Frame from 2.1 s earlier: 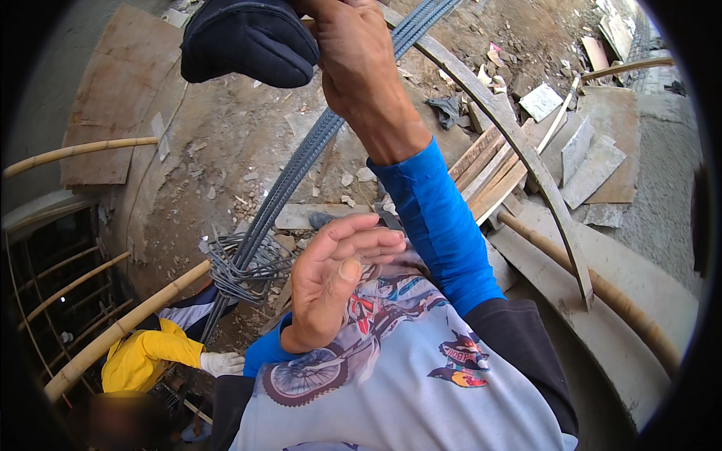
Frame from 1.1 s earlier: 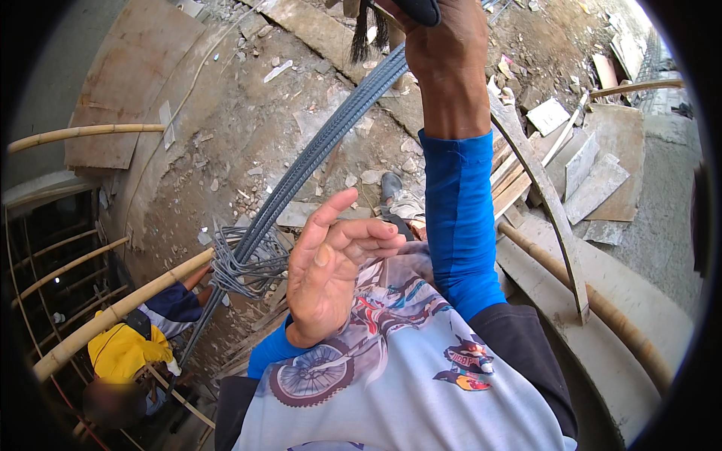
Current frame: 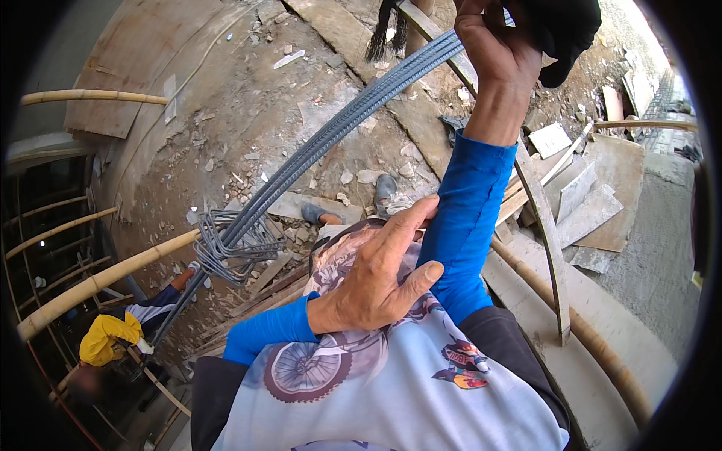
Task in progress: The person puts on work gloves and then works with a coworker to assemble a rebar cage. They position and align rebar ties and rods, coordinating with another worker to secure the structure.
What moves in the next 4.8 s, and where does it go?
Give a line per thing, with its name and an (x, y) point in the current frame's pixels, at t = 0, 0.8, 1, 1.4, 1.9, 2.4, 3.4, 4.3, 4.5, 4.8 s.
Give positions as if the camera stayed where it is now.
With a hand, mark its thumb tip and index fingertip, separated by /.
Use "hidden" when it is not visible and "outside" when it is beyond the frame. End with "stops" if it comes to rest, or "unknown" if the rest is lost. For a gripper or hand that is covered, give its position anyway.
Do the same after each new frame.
black work glove: (561, 32) (362, 147) (386, 158) (349, 167) (322, 184) (375, 169) (421, 169) (464, 168) stops
white knit glove with green cuff: hidden (422, 134) (441, 136) (453, 168) (508, 250) (553, 258) (558, 261) stops
left hand: (441, 273)/(423, 194) (333, 147)/(352, 138) (331, 138)/(342, 112) (310, 121)/(345, 99) (318, 131)/(361, 123) (375, 109)/(421, 119) (421, 119)/(459, 127) (446, 171)/(432, 164) (453, 165)/(436, 161) (472, 167)/(453, 163)
right hand: outside (412, 187)/(424, 173) (425, 191)/(431, 170) (448, 209)/(450, 185) (507, 264)/(516, 266) (559, 271)/(555, 284) (484, 191)/(486, 166) (497, 179)/(502, 174) (501, 185)/(511, 178) (477, 193)/(480, 181)

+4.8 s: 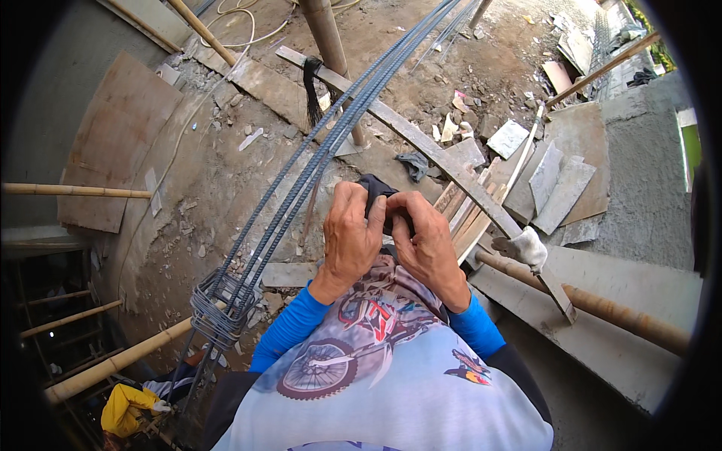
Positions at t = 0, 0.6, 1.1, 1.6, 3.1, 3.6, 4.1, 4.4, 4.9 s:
black work glove: (381, 201) (378, 158) (361, 139) (378, 133) (375, 125) (365, 120) (368, 104) (351, 102) (348, 93)
left hand: (385, 199)/(370, 201) (401, 228)/(391, 222) (399, 213)/(389, 206) (386, 208)/(380, 194) (389, 204)/(383, 189) (366, 188)/(365, 175) (375, 191)/(372, 180) (368, 182)/(364, 175) (365, 173)/(361, 168)
right hand: (398, 219)/(394, 208) (379, 183)/(375, 170) (381, 182)/(374, 153) (327, 115)/(357, 75) (385, 76)/(369, 53) (383, 121)/(375, 83) (325, 81)/(331, 49) (345, 108)/(343, 77) (308, 83)/(311, 48)

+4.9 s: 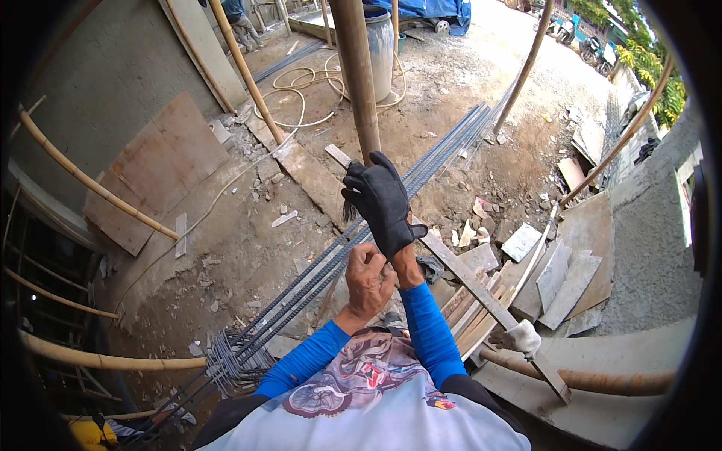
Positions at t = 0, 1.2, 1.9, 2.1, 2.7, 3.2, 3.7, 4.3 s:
black work glove: (381, 203) (397, 184) (389, 172) (378, 170) (376, 174) (362, 182) (338, 181) (340, 206)
left hand: (386, 268)/(383, 264) (392, 259)/(386, 262) (394, 255)/(390, 259) (394, 253)/(389, 256) (368, 246)/(357, 227) (359, 251)/(357, 241) (367, 254)/(368, 237) (345, 247)/(348, 230)
right hand: (352, 190)/(358, 161) (412, 146)/(378, 116) (389, 144)/(373, 105) (420, 124)/(366, 101) (369, 144)/(364, 109) (377, 146)/(350, 109) (294, 177)/(317, 89) (311, 215)/(305, 181)

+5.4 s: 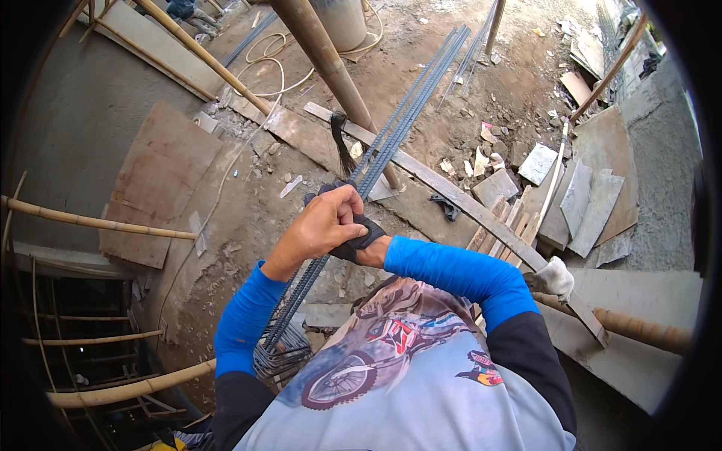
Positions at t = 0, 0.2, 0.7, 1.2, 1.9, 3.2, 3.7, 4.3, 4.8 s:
black work glove: (352, 228) (348, 215) (403, 232) (585, 296) (571, 286) (319, 153) (330, 234) (355, 324) (371, 334)
white knit glove with green cuff: (553, 278) (553, 278) (553, 278) (550, 275) (518, 241) (239, 219) (303, 302) hidden hidden
left hand: (358, 227)/(361, 222) (369, 245)/(372, 236) (437, 264)/(444, 254) (462, 279)/(471, 271) (429, 244)/(430, 225) (254, 232)/(243, 222) (313, 296)/(299, 281) (363, 356)/(363, 353) (391, 361)/(389, 357)
right hand: (325, 241)/(313, 220) (325, 255)/(315, 234) (378, 260)/(376, 237) (586, 267)/(595, 257) (547, 278)/(554, 256) (290, 173)/(287, 181) (330, 269)/(315, 276) (360, 347)/(348, 345) (378, 363)/(366, 361)

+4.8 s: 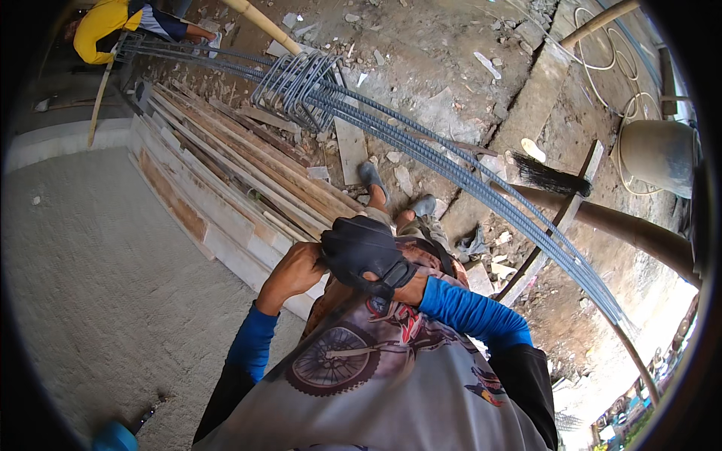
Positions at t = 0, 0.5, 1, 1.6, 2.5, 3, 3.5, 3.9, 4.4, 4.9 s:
black work glove: (364, 255) (353, 233) (362, 237) (353, 240) (344, 231) (341, 228) (338, 233) (339, 229) (342, 240) (347, 244)
white knit glove with green cuff: hidden (341, 177) (330, 189) (323, 191) (332, 179) (336, 171) (331, 171) (333, 167) (337, 175) (335, 177)
left hand: (328, 261)/(331, 254) (324, 224)/(321, 215) (314, 215)/(322, 211) (296, 205)/(307, 191) (329, 194)/(331, 176) (316, 179)/(325, 165) (306, 179)/(324, 168) (306, 182)/(330, 172) (310, 169)/(340, 164) (326, 136)/(363, 138)
right hand: (334, 278)/(327, 247) (322, 235)/(317, 216) (326, 236)/(324, 215) (322, 243)/(314, 226) (315, 238)/(308, 224) (309, 228)/(304, 212) (309, 235)/(298, 218) (301, 234)/(295, 209) (309, 245)/(299, 216) (322, 258)/(306, 232)

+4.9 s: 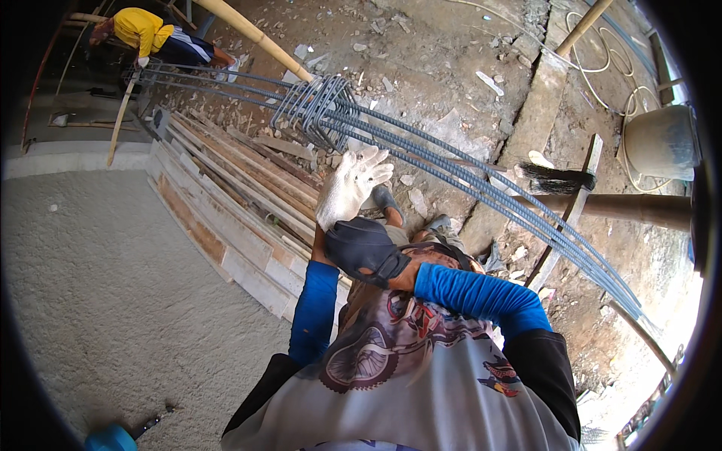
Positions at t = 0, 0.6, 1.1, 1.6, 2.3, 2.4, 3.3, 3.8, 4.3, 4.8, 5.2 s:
black work glove: (364, 250) (369, 252) (368, 254) (369, 254) (369, 251) (372, 244) (386, 238) (375, 231) (360, 215) (372, 223) (380, 205)
white knit glove with green cuff: (351, 187) (357, 185) (353, 186) (348, 184) (326, 181) (325, 185) (325, 193) (325, 198) (313, 186) (330, 190) (281, 186)
left hand: (342, 150)/(376, 152) (352, 147)/(382, 151) (336, 151)/(373, 149) (316, 150)/(361, 135) (330, 145)/(334, 133) (347, 158)/(331, 150) (395, 227)/(383, 214) (348, 174)/(325, 167) (344, 171)/(322, 164) (351, 160)/(333, 155) (229, 165)/(280, 118)
right hand: (340, 265)/(324, 240) (342, 262)/(329, 245) (338, 262)/(331, 250) (339, 264)/(333, 251) (335, 260)/(334, 249) (336, 256)/(338, 245) (357, 242)/(355, 227) (340, 240)/(349, 228) (328, 222)/(337, 213) (346, 234)/(347, 223) (339, 218)/(338, 214)

